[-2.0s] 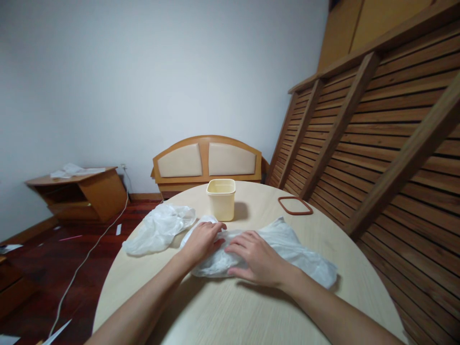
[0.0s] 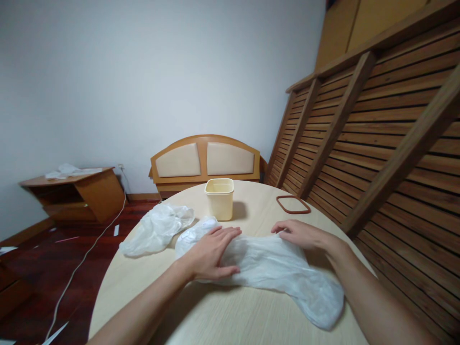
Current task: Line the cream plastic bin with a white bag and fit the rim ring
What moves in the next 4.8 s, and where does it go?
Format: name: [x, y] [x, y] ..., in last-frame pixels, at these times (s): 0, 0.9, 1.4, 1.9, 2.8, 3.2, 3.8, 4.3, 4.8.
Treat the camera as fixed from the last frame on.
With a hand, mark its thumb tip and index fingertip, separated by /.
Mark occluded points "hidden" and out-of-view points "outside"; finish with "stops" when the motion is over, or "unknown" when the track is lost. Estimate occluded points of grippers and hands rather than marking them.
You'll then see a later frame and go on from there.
filled white plastic bag: [244, 259] [247, 256] [241, 254] [236, 245] [210, 234] stops
left hand: [236, 272]/[241, 237] [243, 275]/[245, 238] [244, 271]/[242, 241] [229, 249]/[235, 240] [238, 254]/[240, 254] [235, 252]/[239, 255] [235, 251]/[238, 254] [231, 243]/[237, 239] [241, 247]/[238, 249]
right hand: [279, 235]/[271, 236] [265, 249]/[256, 224] [280, 271]/[252, 238] [284, 229]/[274, 232] [254, 250]/[245, 249] [273, 247]/[266, 245] [251, 257]/[240, 232] [250, 247]/[239, 244] [248, 240]/[250, 245]

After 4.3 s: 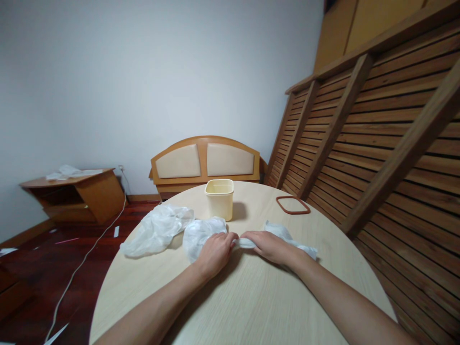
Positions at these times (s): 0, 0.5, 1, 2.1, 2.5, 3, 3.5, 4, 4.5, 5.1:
filled white plastic bag: [206, 235] [208, 234] [229, 227] [215, 241] [218, 240] [225, 236] [219, 234] [221, 239] [222, 242] [222, 243]
left hand: [231, 243]/[237, 239] [241, 247]/[237, 249] [229, 191]/[226, 203] [232, 204]/[227, 218] [232, 200]/[238, 198] [227, 202]/[236, 188] [219, 196]/[219, 181] [231, 199]/[229, 185] [235, 211]/[241, 197] [236, 217]/[238, 190]
right hand: [250, 247]/[239, 245] [247, 241]/[249, 245] [249, 200]/[245, 195] [248, 201]/[242, 200] [250, 196]/[244, 195] [237, 209]/[238, 213] [241, 208]/[233, 205] [236, 210]/[231, 204] [241, 210]/[236, 207] [238, 210]/[235, 206]

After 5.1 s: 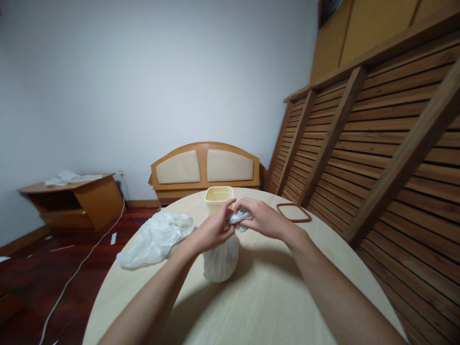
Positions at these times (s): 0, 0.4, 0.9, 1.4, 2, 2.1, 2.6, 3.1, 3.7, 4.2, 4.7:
filled white plastic bag: [221, 257] [221, 257] [222, 254] [222, 254] [221, 251] [221, 251] [222, 251] [223, 251] [229, 251] [233, 249] [235, 249]
left hand: [235, 229]/[238, 200] [239, 222]/[235, 220] [239, 218]/[236, 209] [241, 223]/[236, 208] [236, 215]/[229, 199] [236, 214]/[231, 199] [231, 210]/[228, 205] [237, 210]/[233, 204] [234, 214]/[229, 207] [235, 217]/[237, 214] [235, 213]/[238, 215]
right hand: [238, 222]/[235, 217] [241, 218]/[235, 215] [239, 213]/[231, 213] [240, 214]/[232, 211] [232, 219]/[226, 205] [232, 220]/[227, 206] [235, 214]/[232, 202] [240, 208]/[234, 204] [240, 217]/[236, 209] [234, 217]/[235, 213] [237, 221]/[234, 219]

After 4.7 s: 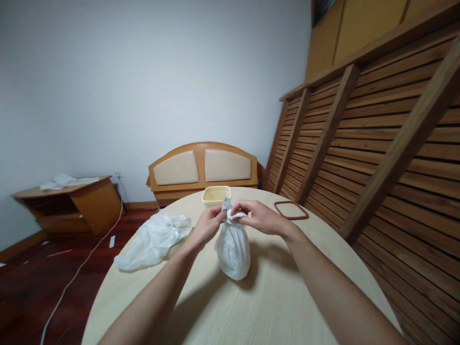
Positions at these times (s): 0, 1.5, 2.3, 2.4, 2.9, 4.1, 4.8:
filled white plastic bag: [233, 247] [234, 248] [233, 251] [235, 253] [232, 251] [233, 261] [231, 272]
left hand: [232, 212]/[235, 214] [238, 214]/[236, 208] [234, 215]/[232, 207] [236, 215]/[234, 210] [235, 212]/[233, 210] [234, 221]/[230, 212] [217, 228]/[220, 232]
right hand: [234, 220]/[231, 218] [239, 210]/[232, 204] [238, 217]/[239, 212] [239, 216]/[241, 211] [232, 213]/[234, 211] [232, 243]/[219, 220] [226, 278]/[215, 252]

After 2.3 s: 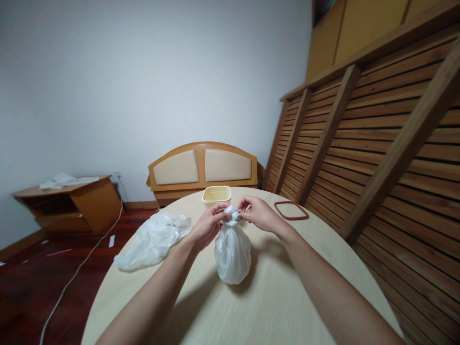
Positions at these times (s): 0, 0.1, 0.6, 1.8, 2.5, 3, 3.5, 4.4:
filled white plastic bag: [233, 251] [234, 253] [231, 251] [232, 261] [230, 272] [253, 255] [261, 254] [285, 249]
left hand: [234, 215]/[232, 207] [236, 215]/[234, 210] [234, 212]/[233, 210] [234, 221]/[229, 212] [217, 228]/[219, 232] [233, 253]/[237, 250] [235, 241]/[240, 237] [210, 206]/[213, 204]
right hand: [238, 216]/[238, 212] [238, 216]/[241, 211] [232, 213]/[234, 211] [231, 243]/[219, 220] [226, 278]/[214, 252] [256, 248]/[239, 225] [247, 252]/[241, 225] [274, 246]/[264, 217]

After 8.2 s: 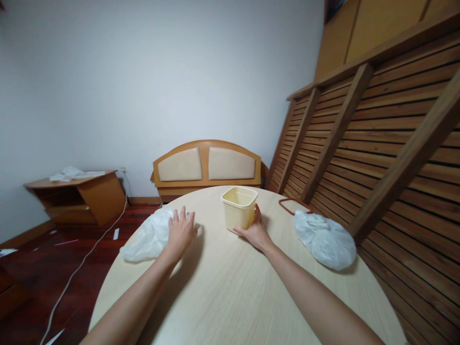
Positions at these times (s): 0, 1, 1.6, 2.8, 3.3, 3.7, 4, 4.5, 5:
empty white plastic bag: [155, 235] [196, 240] [215, 250] [222, 248] [221, 252] [225, 260] [226, 270] [228, 270] [223, 268]
left hand: [194, 227]/[193, 215] [221, 252]/[225, 257] [209, 240]/[214, 241] [195, 224]/[197, 221] [212, 239]/[214, 232] [218, 240]/[218, 237] [218, 230]/[215, 238] [215, 233]/[218, 232] [210, 233]/[211, 234]
right hand: [234, 229]/[255, 203] [241, 238]/[236, 221] [247, 246]/[242, 244] [263, 227]/[257, 227] [244, 249]/[242, 228] [239, 253]/[234, 244] [248, 238]/[243, 233] [256, 230]/[251, 229] [239, 291]/[234, 268]

